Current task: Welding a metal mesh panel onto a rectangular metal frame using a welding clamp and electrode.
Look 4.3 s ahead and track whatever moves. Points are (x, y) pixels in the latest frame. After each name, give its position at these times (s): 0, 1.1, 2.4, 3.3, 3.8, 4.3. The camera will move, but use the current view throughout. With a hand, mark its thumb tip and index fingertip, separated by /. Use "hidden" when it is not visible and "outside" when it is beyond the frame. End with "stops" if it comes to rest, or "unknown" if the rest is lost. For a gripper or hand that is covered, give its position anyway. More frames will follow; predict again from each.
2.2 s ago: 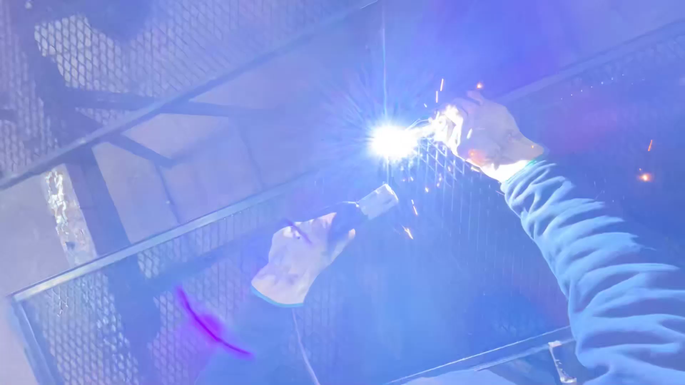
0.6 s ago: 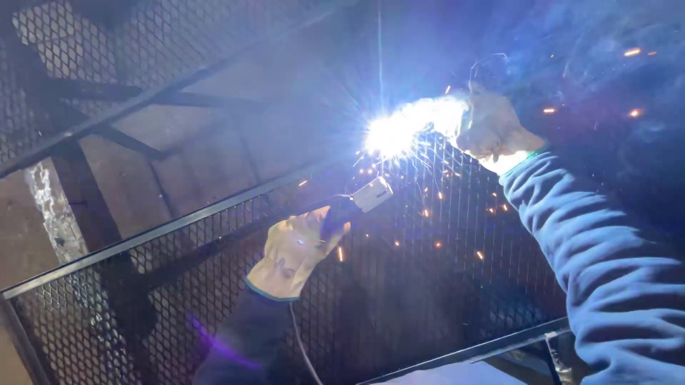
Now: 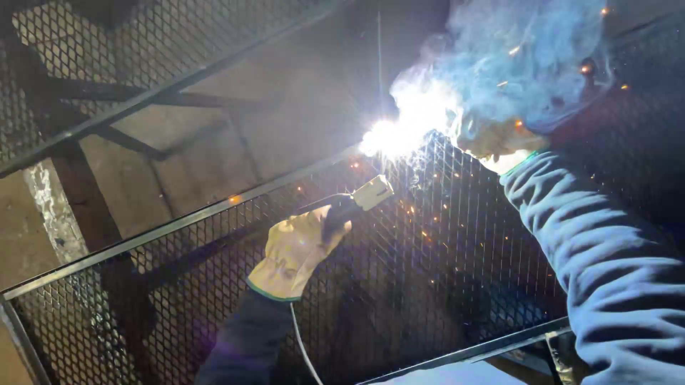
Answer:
black and white welding clamp with electrode: (344, 206) (343, 211) outside (171, 298) (184, 283) (187, 278)
left hand: (346, 225)/(330, 209) (345, 230)/(335, 205) outside/(73, 383) (169, 321)/(164, 296) (190, 301)/(180, 285) (189, 300)/(178, 288)
right hand: (457, 147)/(454, 136) (453, 126)/(443, 112) (276, 202)/(291, 183) (274, 197)/(305, 184) (280, 194)/(302, 178) (318, 170)/(333, 157)

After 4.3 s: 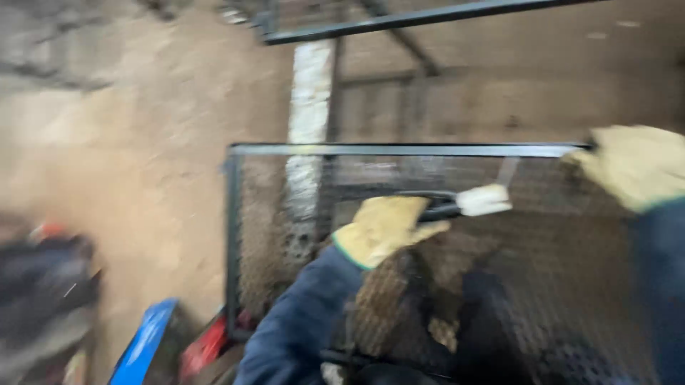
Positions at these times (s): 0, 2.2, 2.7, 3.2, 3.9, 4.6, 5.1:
black and white welding clamp with electrode: (444, 206) (456, 196) (452, 198) (451, 199) (52, 372) (97, 279) (146, 249)
left hand: (444, 230)/(422, 213) (414, 184)/(447, 184) (434, 213)/(444, 194) (431, 200)/(451, 187) (211, 348)/(240, 313) (121, 309)/(132, 292) (162, 277)/(167, 273)
right hand: (566, 155)/(586, 148) (607, 179)/(616, 172) (596, 195)/(598, 188) (580, 193)/(599, 189) (557, 169)/(593, 166) (367, 166)/(399, 160) (368, 166)/(394, 158)

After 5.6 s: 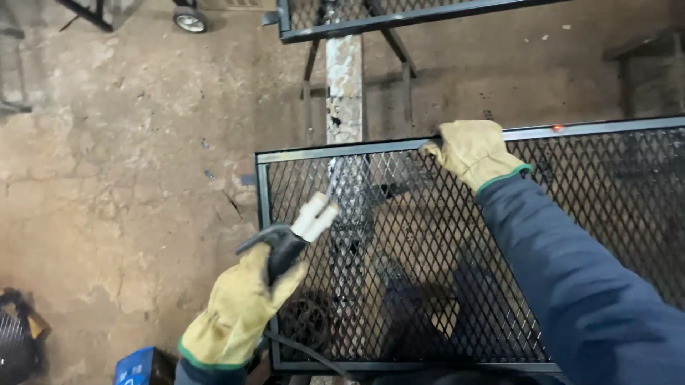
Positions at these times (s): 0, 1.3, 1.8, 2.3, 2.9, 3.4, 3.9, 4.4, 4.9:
black and white welding clamp with electrode: (288, 247) (255, 317) (281, 287) (311, 253) (350, 210) (366, 187) (363, 185) stops
left hand: (300, 269)/(282, 237) (271, 332)/(251, 315) unknown
right hand: (424, 150)/(450, 143) (286, 161)/(305, 154) (286, 158)/(303, 156) (296, 152)/(304, 161) (297, 154)/(303, 162) (295, 160)/(304, 168) (317, 168)/(324, 175) (335, 183)/(341, 189) (335, 185)/(341, 192)

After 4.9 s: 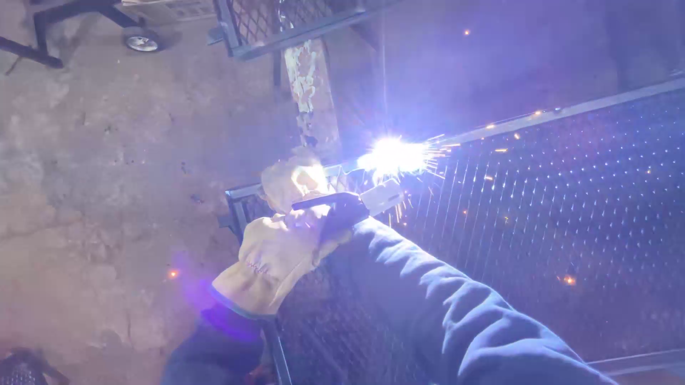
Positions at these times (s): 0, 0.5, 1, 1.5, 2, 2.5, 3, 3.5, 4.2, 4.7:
black and white welding clamp with electrode: (349, 209) (349, 206) (345, 206) (344, 211) (260, 223) (184, 266) (217, 281) (231, 283) (240, 267) (241, 262)
left hand: (273, 273)/(297, 256) (271, 268)/(280, 247) (288, 259)/(286, 239) (331, 238)/(314, 215) (276, 243)/(257, 221) (217, 275)/(183, 259) (243, 291)/(240, 289) (248, 295)/(245, 288) (254, 282)/(243, 272) (258, 278)/(238, 268)
right hand: (323, 205)/(330, 211) (328, 204)/(334, 210) (334, 207)/(341, 214) (281, 192)/(290, 201) (273, 183)/(281, 193) (275, 183)/(285, 193) (276, 192)/(289, 195) (272, 195)/(293, 186) stops

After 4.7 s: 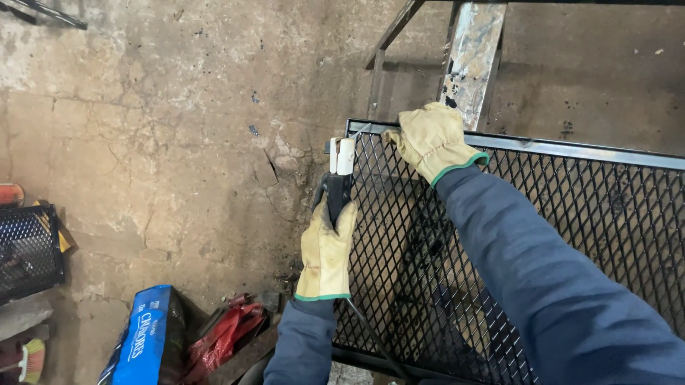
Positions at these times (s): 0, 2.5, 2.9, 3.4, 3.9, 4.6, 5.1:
black and white welding clamp with electrode: (339, 187) (342, 182) (316, 190) (317, 189) (276, 353) outside outside
left hand: (352, 207)/(331, 192) (351, 200)/(326, 191) (331, 203)/(328, 202) (332, 200)/(331, 199) (292, 375)/(319, 357) outside outside
right hand: (387, 138)/(412, 134) (399, 130)/(408, 134) (396, 134)/(410, 130) (396, 135)/(414, 133) (385, 162)/(406, 151) (344, 331)/(337, 276) (343, 300)/(344, 242)

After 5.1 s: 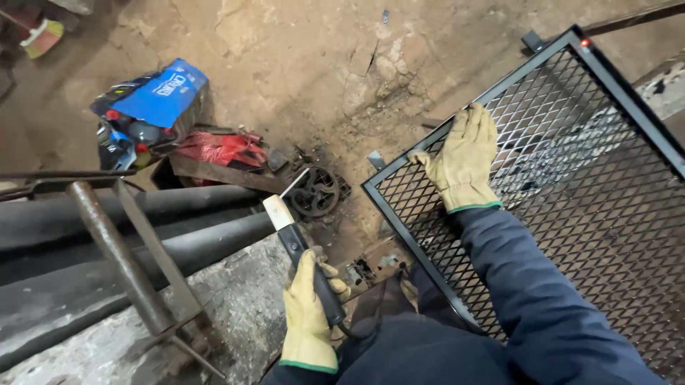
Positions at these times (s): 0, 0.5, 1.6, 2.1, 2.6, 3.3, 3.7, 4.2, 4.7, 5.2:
black and white welding clamp with electrode: (292, 240) (297, 232) (311, 228) (322, 216) (329, 214) (369, 210) (371, 212) (383, 200) (385, 205) (393, 196)
left hand: (305, 253)/(327, 264) (310, 248)/(325, 246) (337, 244)/(334, 238) (348, 232)/(347, 234) (354, 230)/(348, 232) (385, 232)/(384, 241) (387, 234)/(384, 242) (386, 224)/(391, 219) (390, 227)/(392, 222) (387, 218)/(388, 207)
right hand: (413, 158)/(467, 109) (398, 227)/(419, 185) (458, 161)/(485, 126) (461, 140)/(497, 99) (510, 94)/(503, 91) (517, 93)/(510, 84) (515, 92)/(511, 81) (515, 91)/(511, 85) (511, 93)/(514, 76) (521, 87)/(516, 76)

